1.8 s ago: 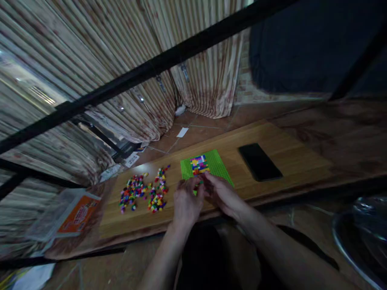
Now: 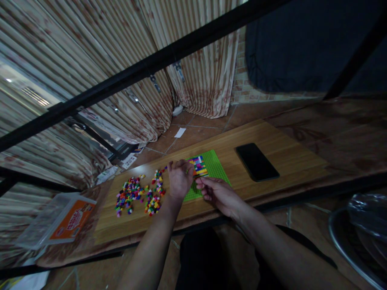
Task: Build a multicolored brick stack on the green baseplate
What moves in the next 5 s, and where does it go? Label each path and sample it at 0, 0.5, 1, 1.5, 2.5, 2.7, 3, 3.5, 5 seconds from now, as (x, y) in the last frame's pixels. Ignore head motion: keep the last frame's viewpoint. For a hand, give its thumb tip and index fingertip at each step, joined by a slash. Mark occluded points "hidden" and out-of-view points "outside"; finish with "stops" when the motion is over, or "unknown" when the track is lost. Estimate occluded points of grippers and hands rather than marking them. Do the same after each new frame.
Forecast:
left hand: (191, 167)/(194, 170) (193, 169)/(196, 171) (179, 190)/(182, 183) (157, 204)/(159, 197) (152, 214)/(153, 203) (150, 210)/(152, 205) (145, 209)/(150, 204) (144, 206)/(150, 201) (149, 194)/(151, 204)
right hand: (200, 179)/(198, 182) (199, 179)/(198, 182) (214, 165)/(215, 168) (208, 162)/(208, 161) (158, 211)/(155, 201) (156, 206)/(154, 204) (161, 199)/(159, 198) (160, 200)/(159, 196) (153, 198)/(151, 200)

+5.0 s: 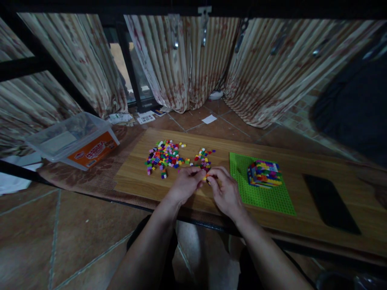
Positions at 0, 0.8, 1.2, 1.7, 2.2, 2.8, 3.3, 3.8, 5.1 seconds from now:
left hand: (209, 171)/(204, 182) (203, 163)/(204, 163) (207, 160)/(203, 168) (218, 177)/(214, 182) (219, 177)/(214, 180) (217, 172)/(215, 172) (238, 178)/(232, 181) (256, 179)/(248, 184) (253, 181)/(247, 184)
right hand: (211, 177)/(206, 178) (218, 179)/(212, 179) (209, 183)/(204, 182) (214, 177)/(212, 175) (217, 177)/(215, 175) (218, 177)/(213, 170) (231, 181)/(227, 175) (254, 181)/(248, 177) (258, 167)/(264, 171)

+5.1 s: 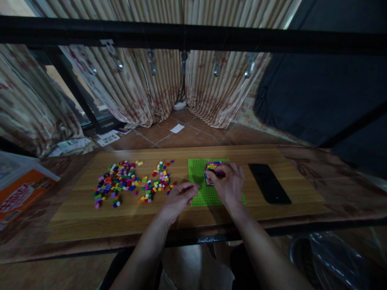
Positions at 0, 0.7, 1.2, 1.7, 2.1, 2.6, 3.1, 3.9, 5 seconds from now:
small yellow brick: hidden hidden hidden hidden hidden hidden hidden (154, 191) (213, 167)
left hand: (201, 187)/(201, 190) (201, 188)/(201, 192) (201, 191)/(201, 194) (197, 190)/(199, 194) (137, 177)/(144, 178) (102, 191)/(103, 184) (112, 189)/(116, 184) (142, 173)/(161, 176) (205, 185)/(205, 175)
right hand: (208, 171)/(214, 173) (213, 168)/(216, 162) (212, 168)/(215, 163) (217, 169)/(219, 160) (203, 173)/(201, 171) (192, 177)/(192, 176) (182, 186)/(182, 182) (167, 193)/(162, 189) (216, 171)/(213, 171)

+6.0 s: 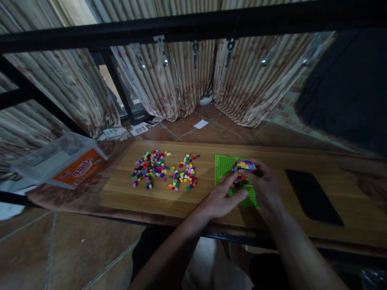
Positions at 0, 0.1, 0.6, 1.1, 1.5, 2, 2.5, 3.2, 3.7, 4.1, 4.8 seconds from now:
light blue brick: hidden hidden hidden hidden hidden hidden hidden (192, 173) (244, 169) stops
left hand: (247, 194)/(242, 172) (249, 195)/(243, 172) (248, 196)/(241, 174) (210, 177)/(210, 169) (194, 174)/(195, 169) (143, 177)/(144, 171) (146, 177)/(146, 175) (192, 176)/(192, 172) (219, 179)/(219, 176) (235, 189)/(233, 175) (232, 187)/(230, 177)
right hand: (241, 169)/(249, 160) (242, 170)/(249, 160) (242, 171)/(249, 160) (254, 166)/(261, 157) (204, 184)/(203, 175) (196, 188)/(194, 180) (198, 187)/(195, 181) (198, 183)/(197, 172) (246, 173)/(242, 168) (253, 174)/(247, 170) (249, 169)/(253, 161)

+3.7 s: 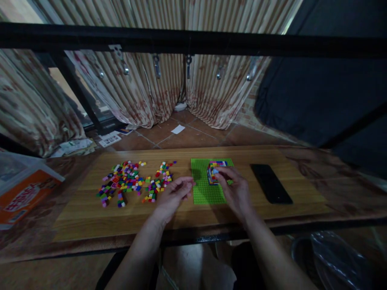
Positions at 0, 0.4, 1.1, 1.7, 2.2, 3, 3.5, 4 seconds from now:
left hand: (194, 184)/(194, 181) (210, 191)/(207, 177) (207, 190)/(205, 180) (207, 192)/(206, 183) (205, 193)/(204, 185) (145, 170)/(144, 169) (140, 178)/(140, 176) (144, 179)/(144, 177)
right hand: (217, 174)/(214, 170) (223, 174)/(219, 171) (220, 170)/(223, 162) (218, 169)/(225, 162) (219, 170)/(225, 162) (192, 187)/(189, 184) (165, 195)/(158, 189) (164, 194)/(158, 189)

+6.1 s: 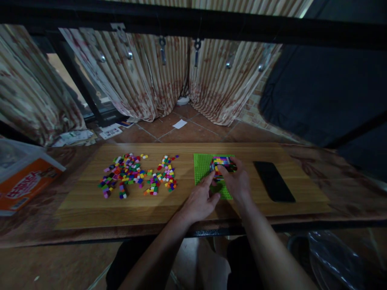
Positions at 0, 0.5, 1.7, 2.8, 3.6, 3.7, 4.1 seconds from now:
left hand: (219, 196)/(216, 171) (220, 197)/(216, 173) (157, 185)/(162, 179) (152, 181)/(159, 176) (155, 172)/(159, 170) (156, 170)/(160, 169) (160, 166)/(163, 166)
right hand: (220, 165)/(229, 158) (220, 166)/(231, 159) (177, 181)/(176, 177) (168, 169)/(167, 167) (169, 174)/(166, 174) stops

